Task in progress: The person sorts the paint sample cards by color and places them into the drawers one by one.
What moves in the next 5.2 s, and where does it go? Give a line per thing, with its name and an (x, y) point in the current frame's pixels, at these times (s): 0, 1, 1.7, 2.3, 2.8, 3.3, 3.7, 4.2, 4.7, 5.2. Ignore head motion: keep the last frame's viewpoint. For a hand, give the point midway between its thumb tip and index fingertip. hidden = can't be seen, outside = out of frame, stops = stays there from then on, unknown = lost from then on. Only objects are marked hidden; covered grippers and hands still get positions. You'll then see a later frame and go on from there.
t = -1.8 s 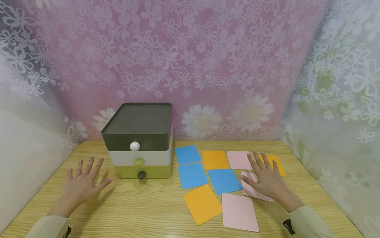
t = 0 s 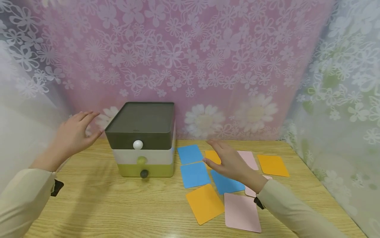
dark green drawer with white knob: (139, 140) (139, 140) (139, 140) (139, 140) (137, 144) (133, 155) stops
left hand: (106, 123) (129, 119) (132, 122) stops
right hand: (208, 150) (154, 162) (140, 145) (140, 143) (137, 151) (132, 166) (135, 168) (174, 176) (198, 166) (199, 169)

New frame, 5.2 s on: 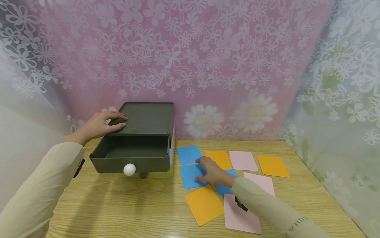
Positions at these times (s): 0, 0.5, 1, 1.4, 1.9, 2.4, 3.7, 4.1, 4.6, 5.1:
blue paint sample card: (194, 176) (193, 176) (194, 176) (196, 174) (198, 168) (200, 144) (136, 148) (135, 148) (139, 148) (139, 149)
right hand: (199, 170) (197, 172) (197, 171) (202, 168) (207, 162) (213, 142) (154, 145) (152, 143) (151, 145) (152, 140)

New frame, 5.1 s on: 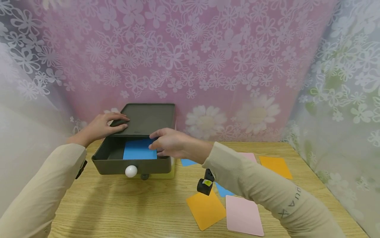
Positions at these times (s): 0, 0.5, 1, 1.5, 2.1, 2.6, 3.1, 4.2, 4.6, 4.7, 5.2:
blue paint sample card: (188, 162) (188, 162) (188, 162) (188, 162) (192, 156) (192, 156) (194, 157) (194, 157) (194, 156) stops
right hand: (154, 142) (180, 132) (193, 148) (195, 154) (194, 151) (194, 152) (195, 154) (198, 156) (198, 154) (199, 153) (201, 151)

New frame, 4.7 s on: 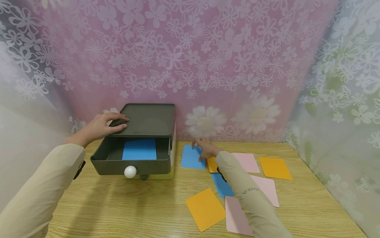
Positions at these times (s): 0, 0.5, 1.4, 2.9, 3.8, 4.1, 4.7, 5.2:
blue paint sample card: (194, 157) (193, 155) (196, 137) (157, 154) (141, 148) (139, 149) stops
right hand: (199, 154) (201, 151) (205, 135) (175, 146) (153, 143) (152, 144) (148, 149) (151, 147)

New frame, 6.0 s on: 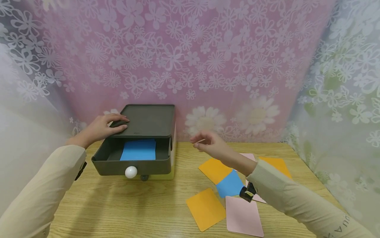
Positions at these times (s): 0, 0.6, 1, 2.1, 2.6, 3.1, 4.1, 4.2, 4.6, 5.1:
blue paint sample card: (230, 185) (230, 185) (230, 185) (228, 184) (231, 180) (239, 170) (219, 144) (213, 143) (181, 146) (147, 153)
right hand: (197, 144) (233, 172) (238, 180) (233, 179) (236, 178) (246, 166) (229, 142) (223, 142) (197, 145) (165, 148)

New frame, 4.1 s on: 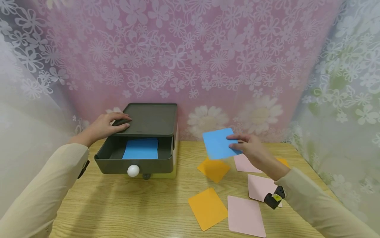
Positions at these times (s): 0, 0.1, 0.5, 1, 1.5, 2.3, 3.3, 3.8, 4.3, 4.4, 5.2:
blue paint sample card: (222, 143) (215, 143) (184, 146) (149, 152) (136, 151) (138, 150) stops
right hand: (231, 142) (226, 142) (200, 144) (168, 147) (154, 147) (149, 146) (150, 141) (144, 165) (137, 172) (136, 171) (136, 165)

